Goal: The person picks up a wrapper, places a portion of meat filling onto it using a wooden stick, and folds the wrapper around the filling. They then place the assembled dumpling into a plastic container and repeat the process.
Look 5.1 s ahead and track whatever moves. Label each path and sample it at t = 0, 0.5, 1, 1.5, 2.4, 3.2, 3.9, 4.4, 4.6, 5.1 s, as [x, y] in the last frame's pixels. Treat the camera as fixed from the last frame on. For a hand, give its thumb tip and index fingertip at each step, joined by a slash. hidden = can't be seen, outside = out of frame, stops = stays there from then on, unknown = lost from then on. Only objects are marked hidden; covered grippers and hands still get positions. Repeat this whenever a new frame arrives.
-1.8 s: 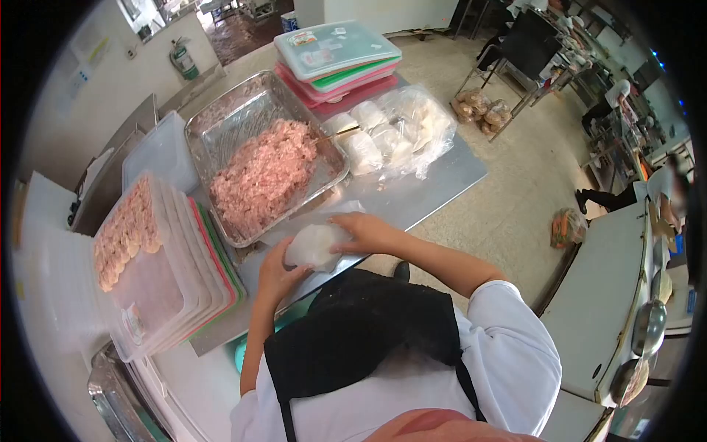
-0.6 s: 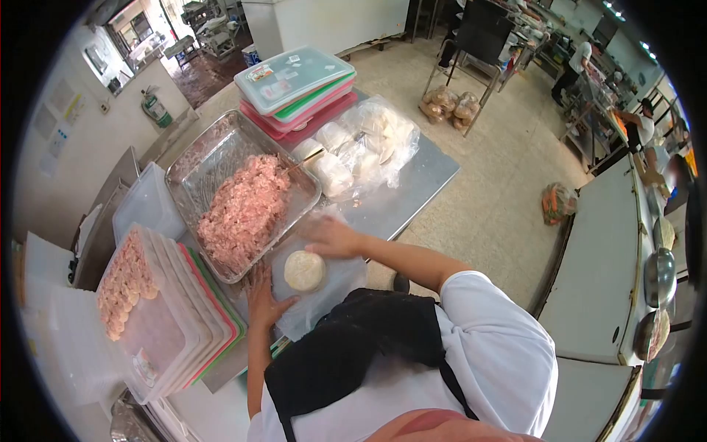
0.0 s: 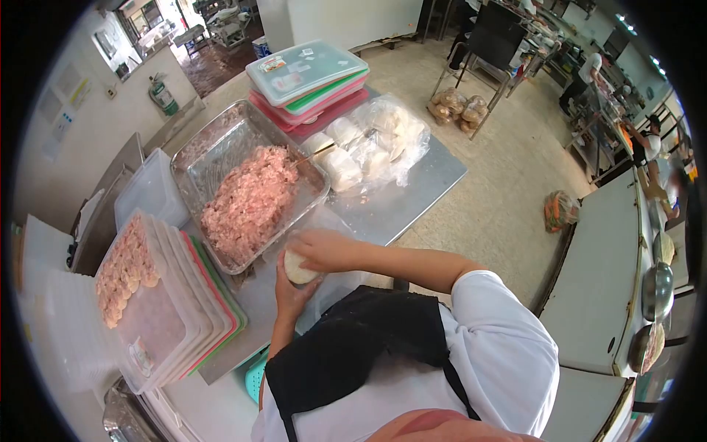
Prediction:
small bunch of round wrappers: hidden hidden [288, 239] [256, 270] [270, 238] [271, 285] [295, 263] hidden hidden hidden
wooden stick: [319, 152] [319, 152] [319, 152] [319, 152] [319, 152] [319, 152] [319, 152] [304, 163] [307, 164] [314, 202]
left hand: [320, 280]/[284, 250] [312, 288]/[284, 255] [290, 247]/[274, 227] [225, 244]/[268, 211] [215, 264]/[268, 231] [219, 259]/[265, 224] [256, 262]/[281, 247] [308, 275]/[302, 263] [307, 275]/[303, 261] [301, 268]/[298, 267]
right hand: [305, 271]/[293, 247] [304, 279]/[302, 269] [296, 229]/[286, 223] [267, 280]/[262, 272] [270, 250]/[252, 238] [271, 275]/[252, 268] [301, 243]/[296, 235] [307, 170]/[304, 166] [311, 168]/[316, 163] [322, 187]/[327, 187]

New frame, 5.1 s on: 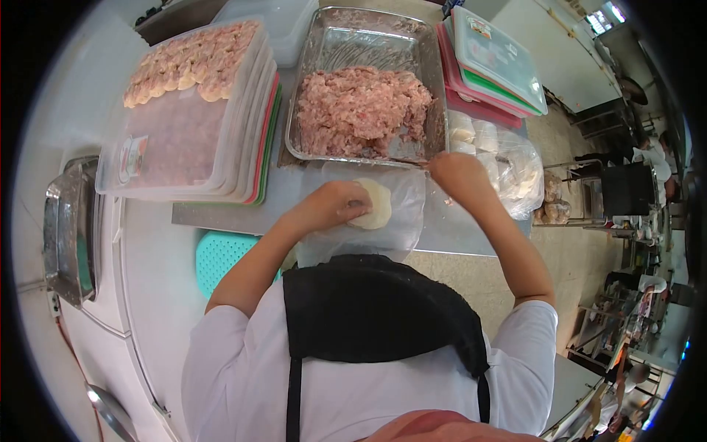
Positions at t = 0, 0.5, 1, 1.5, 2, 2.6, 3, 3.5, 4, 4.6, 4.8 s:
wooden stick: [415, 164] [410, 145] [392, 157] [380, 143] [399, 133] [428, 130] [448, 121] [427, 123] [444, 110] [451, 130] [415, 142]
round dumpling wrapper: [372, 200] [337, 169] [297, 180] [296, 188] [337, 130] [363, 119] [392, 121] [384, 120] [374, 120] [373, 139] [356, 136]
left hand: [365, 212]/[363, 208] [313, 156]/[331, 149] [279, 172]/[294, 159] [278, 180]/[295, 170] [315, 118]/[337, 107] [321, 88]/[356, 81] [402, 103]/[386, 79] [398, 128]/[386, 110] [397, 132]/[385, 98] [398, 156]/[384, 123] [380, 156]/[363, 120]
right hand: [443, 166]/[446, 170] [420, 157]/[431, 158] [400, 160]/[414, 164] [373, 147]/[387, 152] [389, 127]/[380, 130] [459, 145]/[457, 130] [473, 125]/[458, 122] [449, 126]/[441, 114] [469, 117]/[460, 110] [482, 145]/[470, 126] [445, 164]/[435, 151]

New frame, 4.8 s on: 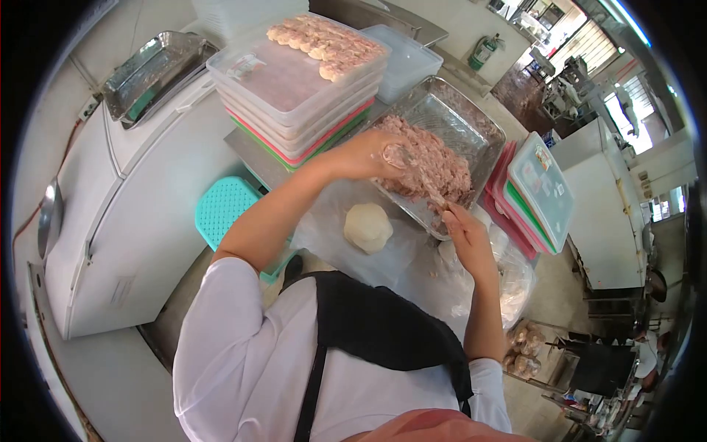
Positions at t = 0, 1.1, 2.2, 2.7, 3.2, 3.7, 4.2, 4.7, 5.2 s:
wooden stick: [434, 194] [432, 190] [463, 218] [440, 221] [433, 197] [438, 194] [478, 194] [478, 187] [467, 195]
round dumpling wrapper: [395, 157] [323, 60] hidden hidden hidden hidden hidden hidden hidden
round dumpling wrapper: hidden hidden [382, 220] [374, 174] [383, 148] [422, 161] [445, 164] [432, 160] [433, 167]
left hand: [402, 179]/[407, 151] [317, 69]/[334, 40] [372, 230]/[373, 225] [368, 161]/[376, 161] [379, 133]/[391, 134] [412, 123]/[433, 141] [449, 165]/[457, 147] [438, 176]/[439, 166] [439, 187]/[447, 164]
right hand: [446, 217]/[445, 207] [423, 221]/[424, 215] [477, 223]/[476, 227] [455, 233]/[455, 237] [438, 209]/[435, 215] [442, 217]/[447, 207] [487, 215]/[482, 212] [482, 207]/[485, 196] [480, 218]/[475, 208]

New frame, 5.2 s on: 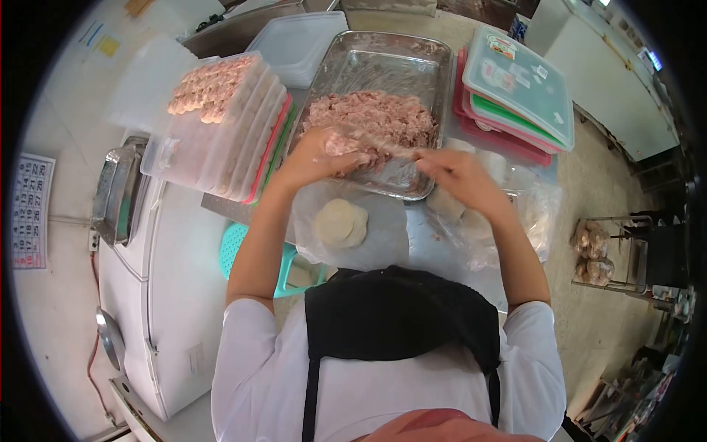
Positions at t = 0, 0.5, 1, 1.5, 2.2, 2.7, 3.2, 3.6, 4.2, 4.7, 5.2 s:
wooden stick: [398, 150] [389, 152] [341, 156] [354, 174] [432, 121] [424, 146] [398, 186] [373, 184] [363, 150] [353, 152] [385, 153]
round dumpling wrapper: [341, 145] [315, 147] [172, 132] [192, 117] hidden hidden hidden hidden hidden hidden hidden
round dumpling wrapper: hidden hidden hidden hidden hidden [345, 217] [341, 218] [320, 196] [336, 127] [327, 131] [340, 138]
left hand: [358, 162]/[358, 130] [328, 167]/[329, 137] [177, 146]/[177, 124] [197, 126]/[191, 90] [323, 216]/[327, 195] [343, 231]/[343, 221] [330, 231]/[331, 220] [310, 184]/[317, 180] [301, 108]/[327, 99] [296, 104]/[329, 104] [355, 159]/[363, 123]
right hand: [424, 169]/[419, 157] [409, 170]/[410, 154] [353, 186]/[359, 172] [358, 209]/[362, 198] [448, 127]/[450, 128] [445, 154]/[448, 158] [424, 195]/[427, 195] [390, 188]/[400, 194] [370, 167]/[377, 161] [371, 173]/[373, 156] [413, 174]/[410, 163]

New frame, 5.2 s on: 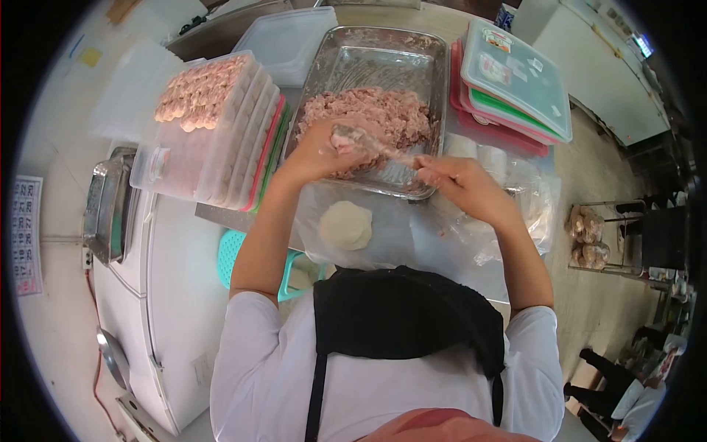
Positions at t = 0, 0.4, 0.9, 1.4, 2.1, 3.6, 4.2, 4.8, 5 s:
wooden stick: [394, 155] [400, 145] [385, 152] [325, 159] [371, 171] [333, 173] [324, 169] [358, 154] [366, 150]
round dumpling wrapper: [346, 140] [347, 136] [325, 142] [244, 165] [170, 126] hidden hidden hidden hidden
round dumpling wrapper: hidden hidden hidden hidden hidden [331, 214] [282, 207] [314, 141] [316, 136]
left hand: [364, 162]/[369, 124] [361, 146]/[354, 126] [351, 162]/[351, 135] [264, 187]/[264, 161] [173, 132]/[166, 112] [318, 211]/[324, 208] [272, 195]/[284, 190] [276, 114]/[314, 104] [275, 109]/[318, 103]
right hand: [425, 176]/[420, 164] [422, 156]/[417, 139] [420, 172]/[416, 158] [341, 185]/[345, 164] [383, 213]/[390, 200] [350, 180]/[356, 179] [339, 176]/[347, 176] [374, 170]/[376, 154] [387, 171]/[386, 155]

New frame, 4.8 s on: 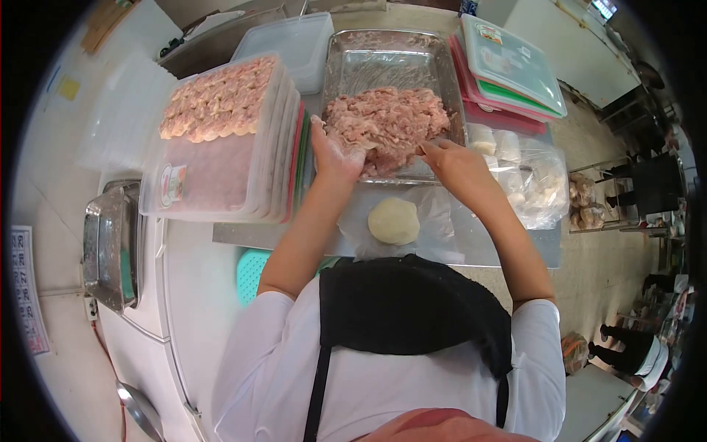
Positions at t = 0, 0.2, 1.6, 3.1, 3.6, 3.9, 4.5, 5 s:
wooden stick: [411, 147] [415, 144] [457, 133] [404, 148] [426, 157] [406, 167] [419, 168] [391, 153]
round dumpling wrapper: [356, 140] [363, 134] [392, 133] [166, 146] [183, 137] hidden hidden hidden
round dumpling wrapper: hidden hidden hidden hidden hidden hidden [402, 215] [362, 209]
left hand: [315, 115]/[349, 104] [321, 108]/[358, 102] [411, 147]/[396, 114] [171, 154]/[161, 133] [192, 141]/[177, 111] [319, 198]/[316, 166] [401, 226]/[399, 219] [347, 202]/[351, 193]
right hand: [430, 161]/[427, 146] [438, 161]/[434, 147] [478, 141]/[473, 133] [411, 170]/[416, 161] [443, 169]/[447, 163] [422, 172]/[429, 172] [435, 164]/[441, 167] [398, 157]/[408, 159]

